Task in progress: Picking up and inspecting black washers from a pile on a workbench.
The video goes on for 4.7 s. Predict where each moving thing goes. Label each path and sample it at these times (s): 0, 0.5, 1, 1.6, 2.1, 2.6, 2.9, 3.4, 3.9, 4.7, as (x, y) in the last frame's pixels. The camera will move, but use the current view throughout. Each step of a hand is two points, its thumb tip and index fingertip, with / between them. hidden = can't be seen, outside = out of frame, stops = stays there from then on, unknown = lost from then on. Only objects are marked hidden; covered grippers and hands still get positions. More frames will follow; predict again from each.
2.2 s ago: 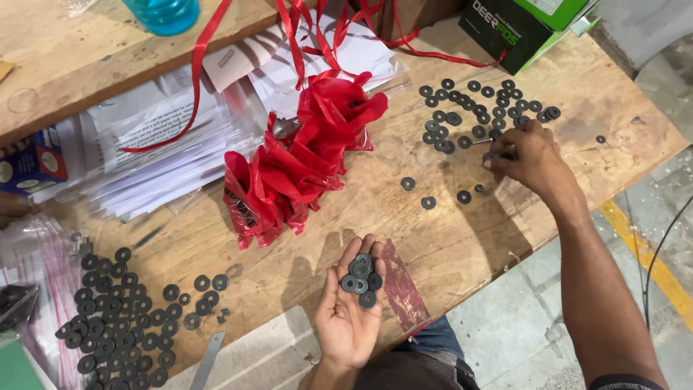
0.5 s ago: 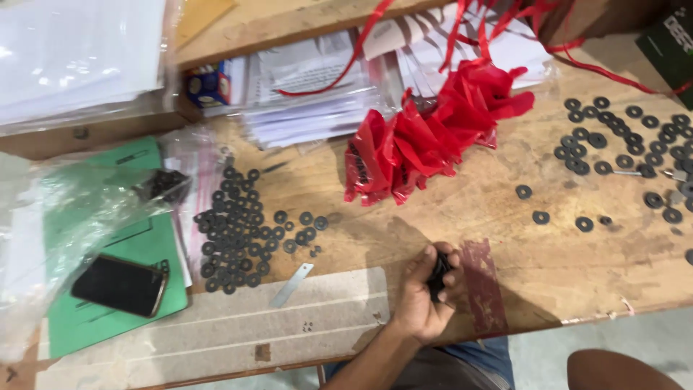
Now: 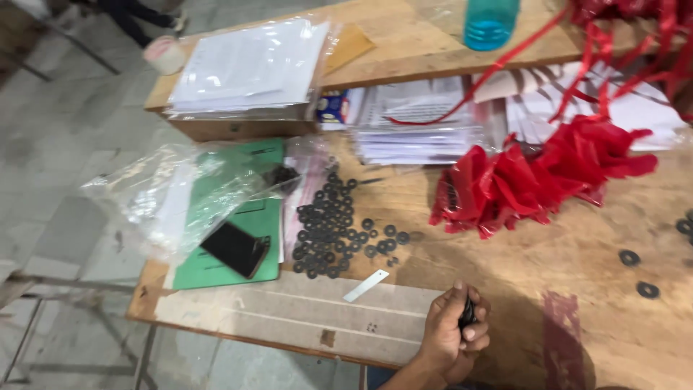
handful of black washers: (467, 314) (431, 339) (488, 290) (478, 278) (447, 267) (491, 307) (490, 304) (467, 311) hidden hidden
small batch of black washers: hidden hidden hidden hidden (493, 298) (502, 295) (508, 293) (518, 290) (528, 295) (533, 304)
left hand: (456, 283)/(471, 300) (420, 303)/(438, 323) (460, 255)/(484, 284) (442, 245)/(465, 273) (420, 240)/(446, 265) (465, 291)/(475, 288) (467, 287)/(480, 286) (455, 281)/(473, 288) (525, 328)/(527, 286) (532, 351)/(528, 306)

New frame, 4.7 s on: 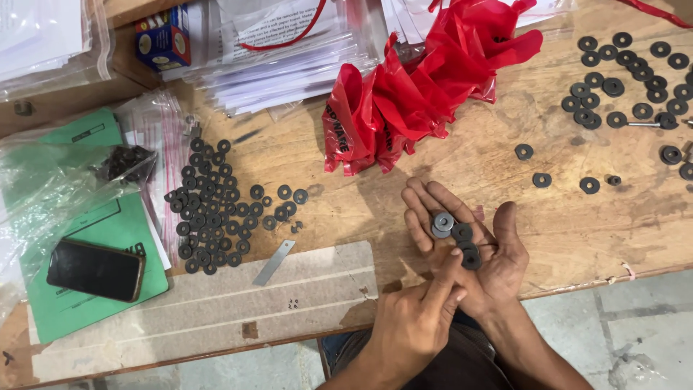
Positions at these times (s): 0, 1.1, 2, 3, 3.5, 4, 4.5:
handful of black washers: hidden (399, 243) (376, 239) (379, 240) (381, 240) hidden hidden
small batch of black washers: (457, 237) (450, 243) (446, 246) (440, 244) (446, 247) (439, 242) (438, 241)
left hand: (463, 291)/(452, 246) (425, 225)/(416, 219) (407, 220)/(402, 222) (412, 229)/(402, 197) (408, 217)/(405, 204) (438, 254)/(433, 231) (428, 250)/(417, 241)
right hand: (519, 200)/(429, 186) (501, 201)/(420, 193) (488, 204)/(415, 199) stops

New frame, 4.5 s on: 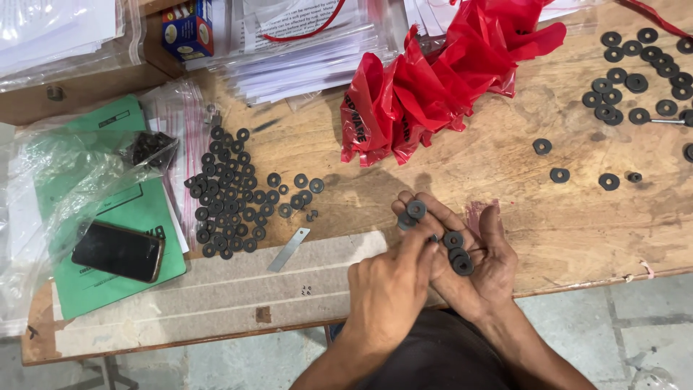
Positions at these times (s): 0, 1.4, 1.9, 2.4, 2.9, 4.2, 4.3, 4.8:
handful of black washers: hidden (390, 289) (380, 284) (372, 280) (389, 262) (405, 253) stops
small batch of black washers: (444, 236) (430, 226) (433, 228) (435, 230) (441, 228) (437, 234) (437, 233) (443, 233)
left hand: (433, 244)/(423, 235) (417, 265)/(430, 257) (470, 306)/(464, 260) (355, 257)/(379, 259) (383, 260)/(392, 234) (427, 244)/(436, 235) (427, 242)/(437, 230) (383, 237)/(412, 218)

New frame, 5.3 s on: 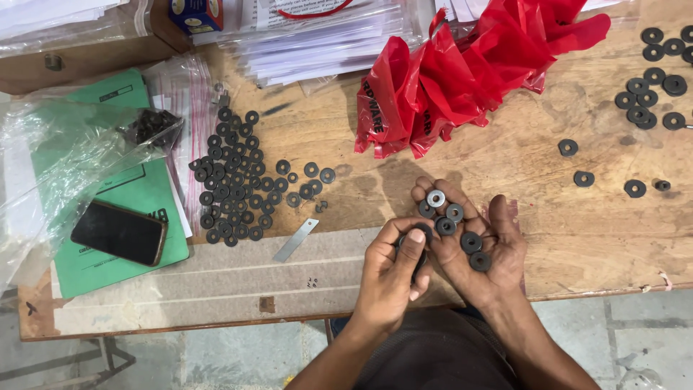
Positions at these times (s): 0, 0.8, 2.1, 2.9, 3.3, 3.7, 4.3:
handful of black washers: (416, 245) (426, 256) hidden (421, 244) (423, 239) (423, 238) hidden
small batch of black washers: (454, 225) (455, 227) (448, 228) (458, 237) (464, 247) (460, 239) (443, 220)
left hand: (415, 232)/(430, 227) (426, 245)/(449, 231) (458, 255)/(459, 213) (420, 227)/(436, 214) (422, 230)/(433, 197) (430, 235)/(438, 209) (449, 253)/(473, 230)
right hand: (508, 195)/(441, 185) (502, 196)/(443, 185) (483, 197)/(431, 186) (478, 202)/(436, 187) stops

